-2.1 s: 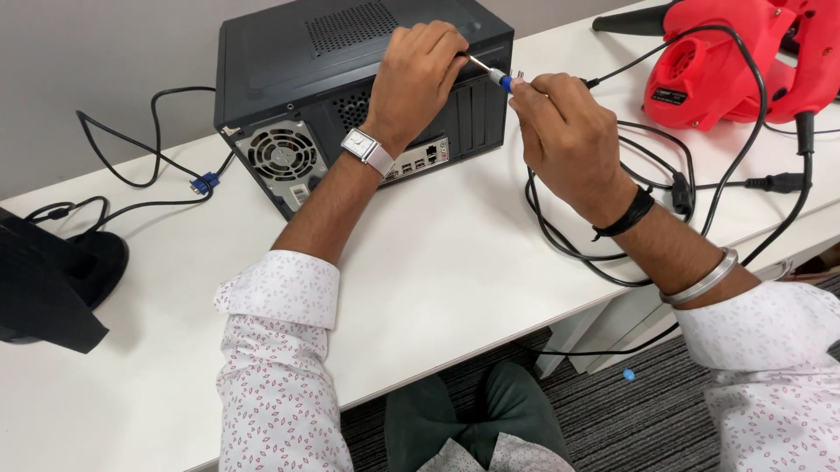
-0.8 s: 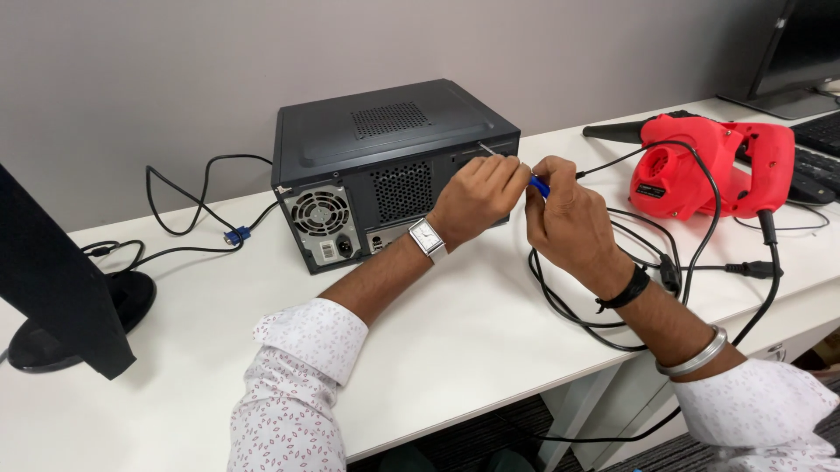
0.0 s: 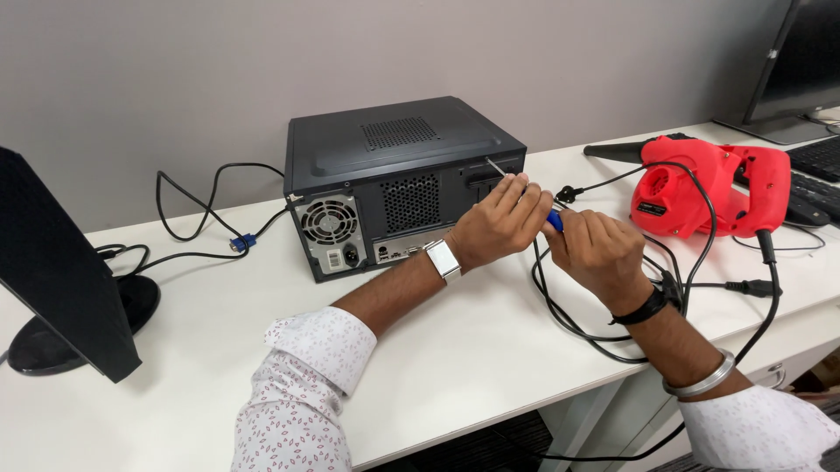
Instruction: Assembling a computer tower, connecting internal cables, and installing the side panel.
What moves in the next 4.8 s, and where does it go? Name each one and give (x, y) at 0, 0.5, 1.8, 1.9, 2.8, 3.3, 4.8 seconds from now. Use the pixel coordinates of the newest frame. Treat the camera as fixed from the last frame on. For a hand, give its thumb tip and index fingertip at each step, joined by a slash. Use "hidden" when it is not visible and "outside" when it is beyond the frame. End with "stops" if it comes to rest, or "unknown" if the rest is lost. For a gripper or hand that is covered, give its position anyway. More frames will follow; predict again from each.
left hand: (545, 211)/(546, 189) (543, 214)/(557, 194) (547, 219)/(554, 193) (543, 212)/(558, 189) stops
right hand: (552, 219)/(569, 222) (550, 218)/(567, 221) (535, 238)/(570, 217) (555, 223)/(561, 217) (557, 211)/(577, 214) (555, 215)/(567, 213) (559, 207)/(579, 213)

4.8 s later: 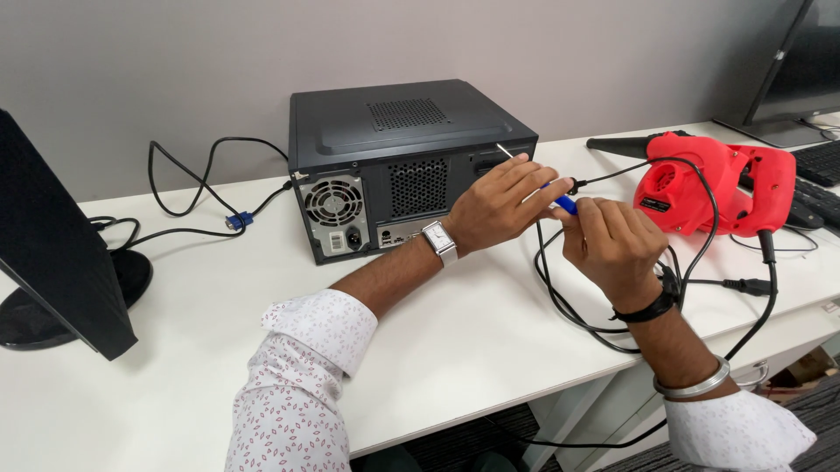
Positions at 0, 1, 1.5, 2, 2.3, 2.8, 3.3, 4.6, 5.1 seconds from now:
left hand: (554, 203)/(565, 180) (547, 198)/(561, 181) (547, 208)/(545, 187) (551, 197)/(569, 169) (555, 200)/(562, 184) (559, 205)/(559, 185) (553, 198)/(566, 181) (548, 207)/(542, 198) (544, 202)/(549, 193)
right hand: (563, 198)/(582, 206) (538, 215)/(578, 211) (536, 229)/(577, 228) (570, 198)/(580, 199) (561, 206)/(582, 206) (554, 208)/(582, 205) (563, 201)/(582, 199) (558, 215)/(576, 213) (553, 219)/(569, 215)

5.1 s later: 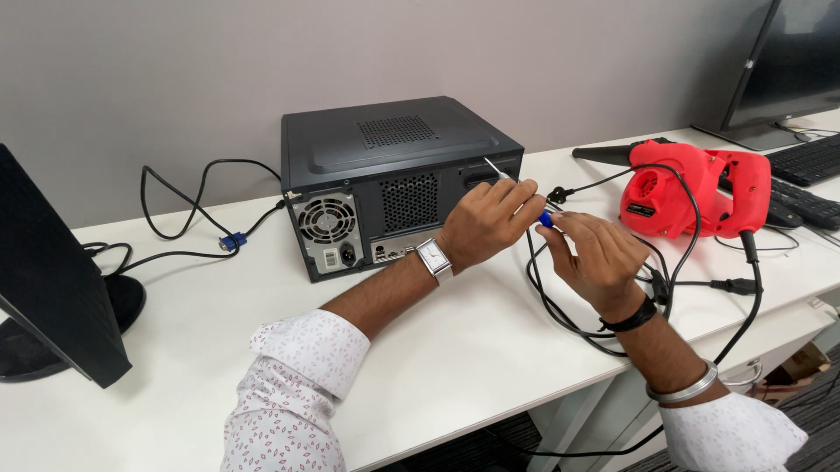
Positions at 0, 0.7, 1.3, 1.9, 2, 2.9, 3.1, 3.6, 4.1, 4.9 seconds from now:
left hand: (533, 204)/(538, 196) (534, 207)/(531, 201) (540, 218)/(532, 201) (546, 233)/(534, 204) (537, 221)/(538, 200) (532, 211)/(538, 202) (536, 215)/(539, 201) (535, 214)/(534, 203) stops

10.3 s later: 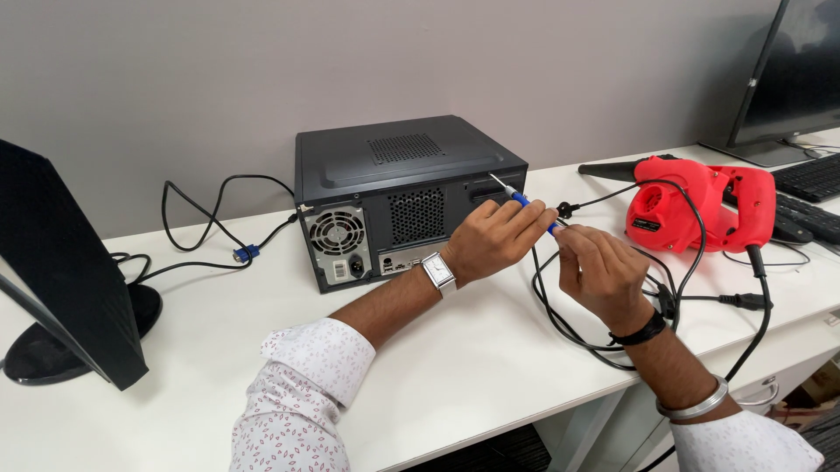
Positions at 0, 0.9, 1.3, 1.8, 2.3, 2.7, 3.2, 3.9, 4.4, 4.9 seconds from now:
left hand: (537, 222)/(548, 208) (538, 224)/(540, 215) (536, 225)/(540, 217) (543, 230)/(548, 216) (538, 226)/(548, 215) (534, 232)/(537, 222) (537, 232)/(538, 221) (536, 228)/(542, 218) stops
right hand: (559, 233)/(565, 231) (544, 242)/(562, 230) (547, 239)/(562, 232) (550, 235)/(564, 232) (549, 237)/(558, 233) (532, 251)/(554, 238) (538, 245)/(555, 237) stops

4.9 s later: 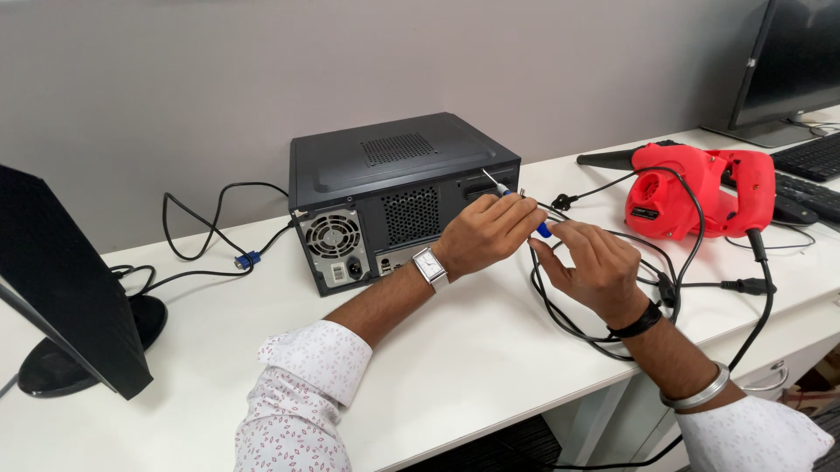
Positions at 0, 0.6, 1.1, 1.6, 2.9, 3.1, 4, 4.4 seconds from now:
right hand: (534, 236)/(555, 224) (542, 232)/(552, 225) (534, 236)/(555, 218) (543, 235)/(562, 222) (538, 223)/(553, 219) (544, 225)/(550, 221) (542, 222)/(558, 219) (557, 223)/(556, 219)

